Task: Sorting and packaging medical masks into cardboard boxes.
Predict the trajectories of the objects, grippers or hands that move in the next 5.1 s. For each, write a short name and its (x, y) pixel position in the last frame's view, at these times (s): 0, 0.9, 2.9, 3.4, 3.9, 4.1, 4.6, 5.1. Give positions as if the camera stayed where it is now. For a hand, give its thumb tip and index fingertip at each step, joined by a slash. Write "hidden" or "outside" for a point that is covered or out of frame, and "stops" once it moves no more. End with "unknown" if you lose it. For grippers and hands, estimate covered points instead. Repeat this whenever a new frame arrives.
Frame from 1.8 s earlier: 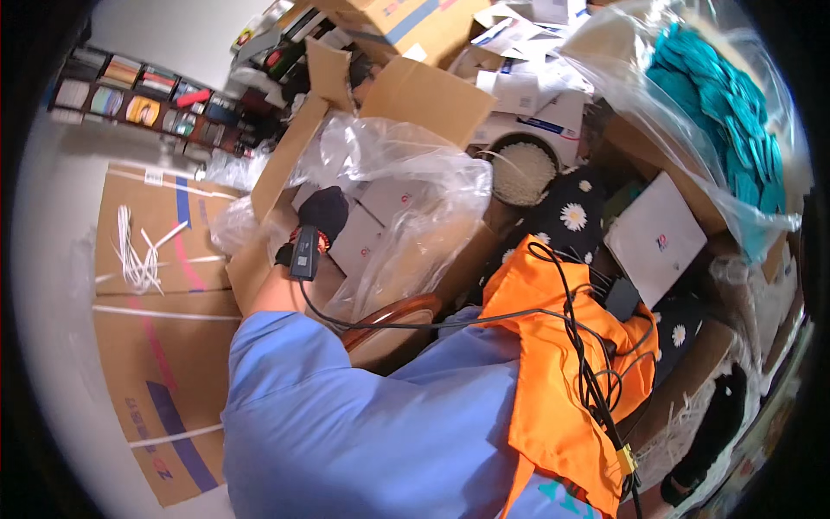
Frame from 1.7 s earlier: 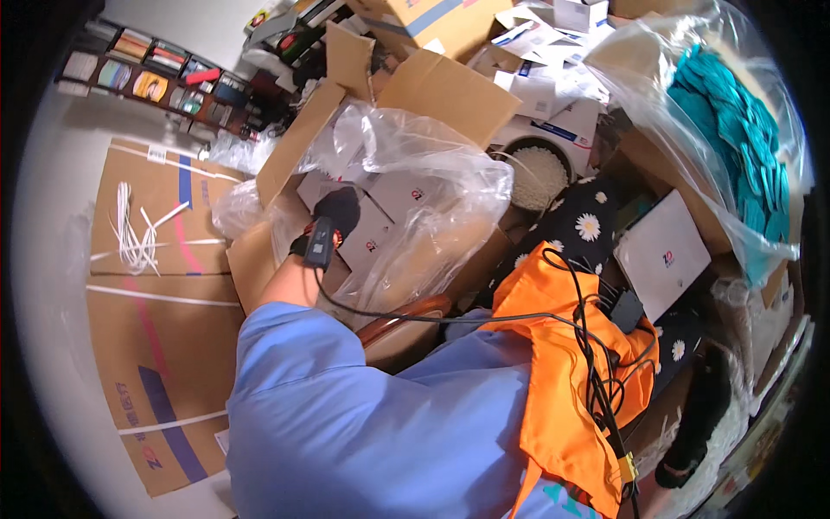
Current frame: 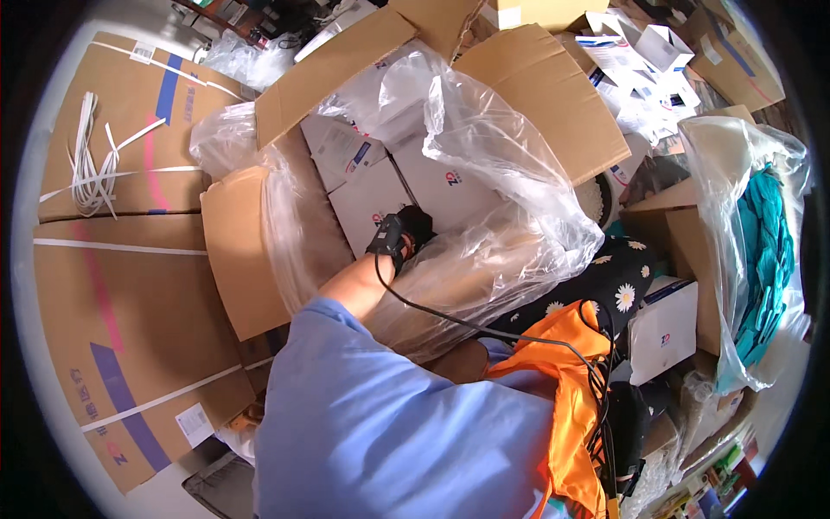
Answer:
white and blue mask box: (367, 208) (370, 209) (367, 198) (372, 215) (728, 306) hidden (707, 333) (705, 353)
left hand: (424, 226)/(417, 225) (426, 218)/(422, 220) (408, 200)/(408, 197) (386, 165)/(386, 163) (367, 124)/(373, 113) (715, 180)/(725, 159) (718, 388)/(719, 384) (669, 406)/(675, 400)

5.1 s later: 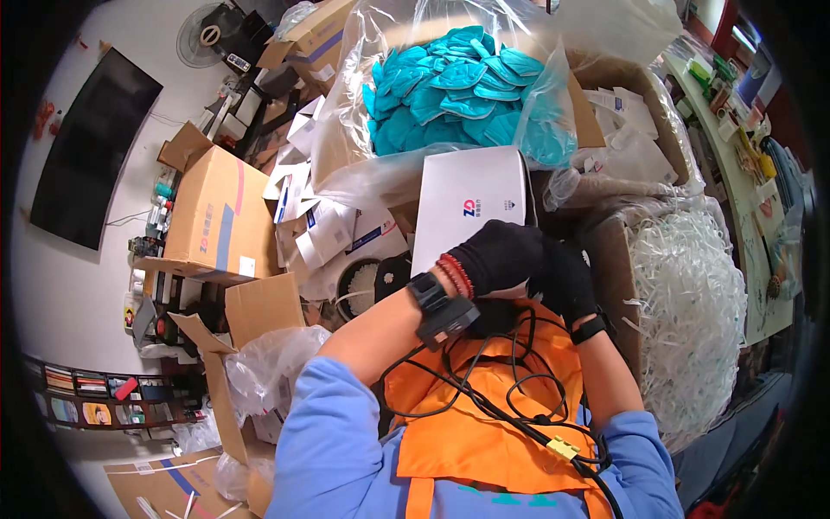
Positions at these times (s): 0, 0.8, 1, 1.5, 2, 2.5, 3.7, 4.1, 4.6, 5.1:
white and blue mask box: (475, 218) (474, 212) (471, 214) (482, 224) (487, 220) (493, 223) (480, 235) (485, 241) (478, 238) (478, 238)
teal mask in a wrapper: hidden hidden hidden (498, 213) (498, 213) (498, 213) (498, 213) (504, 228) (502, 217) (511, 271)
left hand: (530, 266)/(526, 256) (530, 268)/(527, 258) (529, 274)/(520, 261) (369, 211)/(349, 190) (365, 201)/(372, 196) (440, 259)/(444, 250) (470, 288)/(466, 275) (472, 283)/(472, 237) (472, 250)/(472, 205) (459, 231)/(478, 211)
right hand: (540, 253)/(547, 234) (532, 233)/(540, 226) (528, 233)/(536, 225) (541, 234)/(541, 224) (555, 237)/(550, 226) (554, 238)/(549, 224) (524, 284)/(525, 275) (530, 298)/(532, 297) (511, 251)/(503, 219) (537, 235)/(536, 229)

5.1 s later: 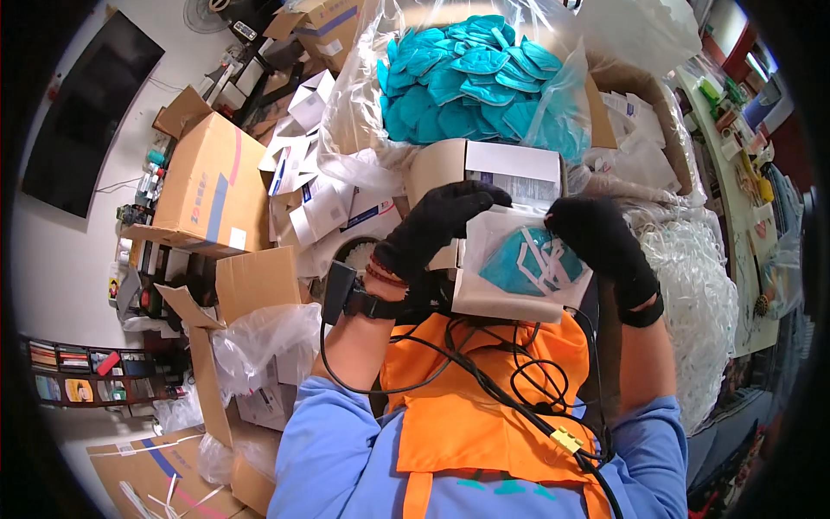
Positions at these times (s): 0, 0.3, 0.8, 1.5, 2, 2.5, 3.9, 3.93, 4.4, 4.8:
teal mask in a wrapper: (524, 259) (518, 298) (513, 316) (518, 320) (512, 332) stops
teal mask in a wrapper: hidden (512, 234) (512, 234) (512, 234) (512, 234) (516, 240) (512, 253) (512, 253) (504, 256) (514, 267)
left hand: (481, 213)/(500, 195) (476, 280)/(488, 256) (493, 279)/(498, 270) (496, 274)/(493, 274) (457, 241)/(451, 229) (468, 259)/(484, 214) (497, 214)/(504, 213) (497, 212)/(503, 212) (482, 202)/(478, 197) (508, 209)/(505, 201)
right hand: (555, 225)/(553, 220) (549, 264)/(548, 262) (537, 284)/(538, 282) (494, 329)/(492, 326) (496, 374)/(497, 363) (478, 353)/(475, 348) (521, 223)/(522, 214) (519, 223)/(520, 215) (510, 264)/(504, 257) (537, 232)/(539, 227)

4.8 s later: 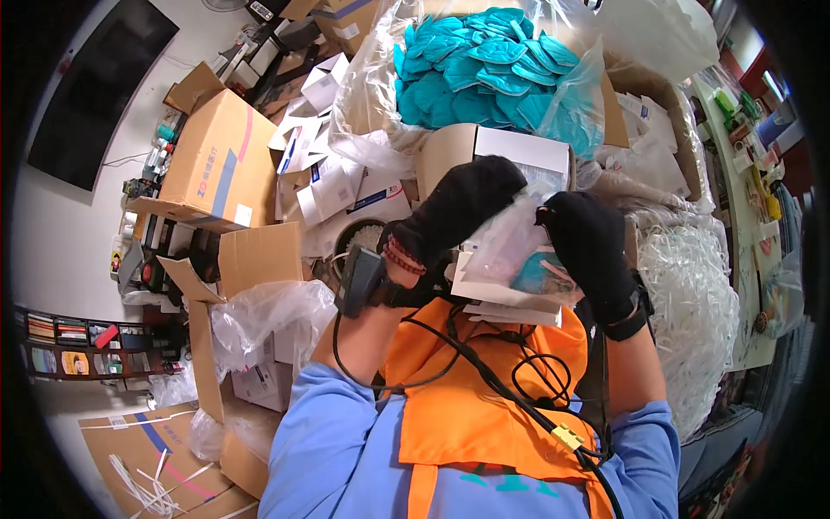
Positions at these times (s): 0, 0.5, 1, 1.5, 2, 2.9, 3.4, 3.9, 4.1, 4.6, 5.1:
teal mask in a wrapper: (521, 253) (521, 279) (514, 303) (514, 314) (510, 318) (506, 335) (508, 320) (500, 317) (497, 321) (504, 329) (504, 313)
left hand: (518, 195)/(516, 187) (530, 215)/(528, 212) (487, 222)/(497, 194) (496, 276)/(509, 262) (494, 276)/(503, 264) (504, 287)/(509, 278) (487, 283)/(502, 270) (467, 284)/(484, 266) (464, 290)/(482, 271) (503, 290)/(500, 287) (459, 283)/(459, 272)
right hand: (546, 220)/(548, 215) (533, 241)/(533, 233) (528, 265)/(535, 253) (531, 273)/(531, 266) (526, 279)/(529, 271) (518, 304)/(517, 302) (540, 285)/(543, 270) (521, 307)/(530, 294) (514, 310)/(523, 296) (504, 314)/(509, 306) (486, 356)/(501, 348)

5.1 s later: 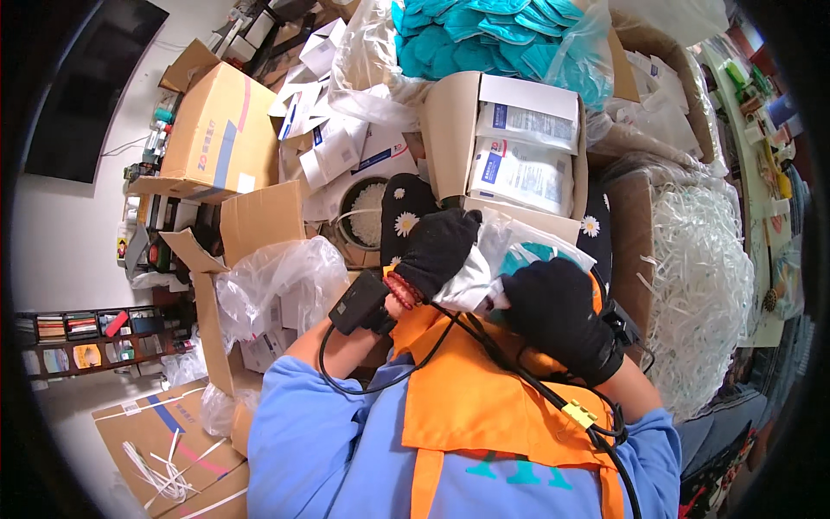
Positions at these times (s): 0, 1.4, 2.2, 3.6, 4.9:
teal mask in a wrapper: (521, 174) (520, 284) (538, 266) (523, 272) (523, 272)
teal mask in a wrapper: hidden (528, 126) (528, 126) (536, 119) (551, 199)
left hand: (467, 234)/(467, 223) (514, 231)/(506, 222) (495, 242)/(500, 232) (493, 122)/(499, 113) (537, 170)/(527, 160)
right hand: (497, 309)/(513, 300) (525, 243)/(526, 220) (500, 317)/(500, 299) (553, 186)/(555, 180) (552, 183)/(552, 163)

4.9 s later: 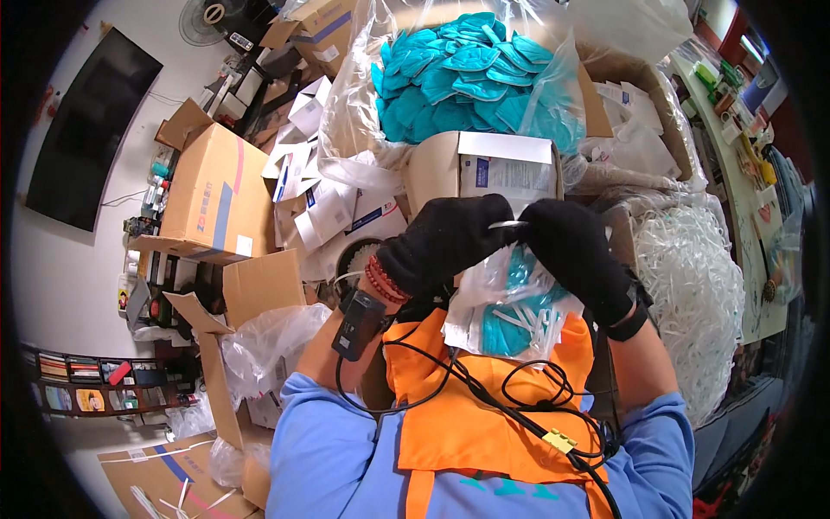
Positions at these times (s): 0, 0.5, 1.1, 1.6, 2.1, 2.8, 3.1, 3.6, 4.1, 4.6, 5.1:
teal mask in a wrapper: (516, 270) (506, 309) (503, 288) (509, 314) (509, 314) hidden hidden hidden hidden hidden hidden
teal mask in a wrapper: (508, 179) (508, 179) (509, 181) (522, 168) (520, 262) (515, 299) (505, 301) (511, 324) stops
teal mask in a wrapper: hidden hidden hidden hidden hidden (512, 227) (512, 221) (515, 215) (508, 237) (514, 276) (504, 293)
left hand: (511, 232)/(502, 223) (513, 265)/(514, 262) (480, 195)/(486, 173) (479, 176)/(482, 169) (512, 221)/(496, 222) (485, 228)/(478, 228) (499, 219)/(489, 195) (490, 226)/(494, 203) (447, 235)/(466, 204) (508, 241)/(504, 233) (499, 257)/(505, 247)
right hand: (526, 241)/(525, 222) (515, 305)/(514, 301) (495, 292)/(482, 269) (523, 261)/(525, 224) (521, 225)/(528, 222) (491, 379)/(497, 373) (487, 289)/(489, 271) (535, 224)/(542, 188) (531, 276)/(512, 250) (525, 245)/(526, 232) (508, 309)/(507, 300)

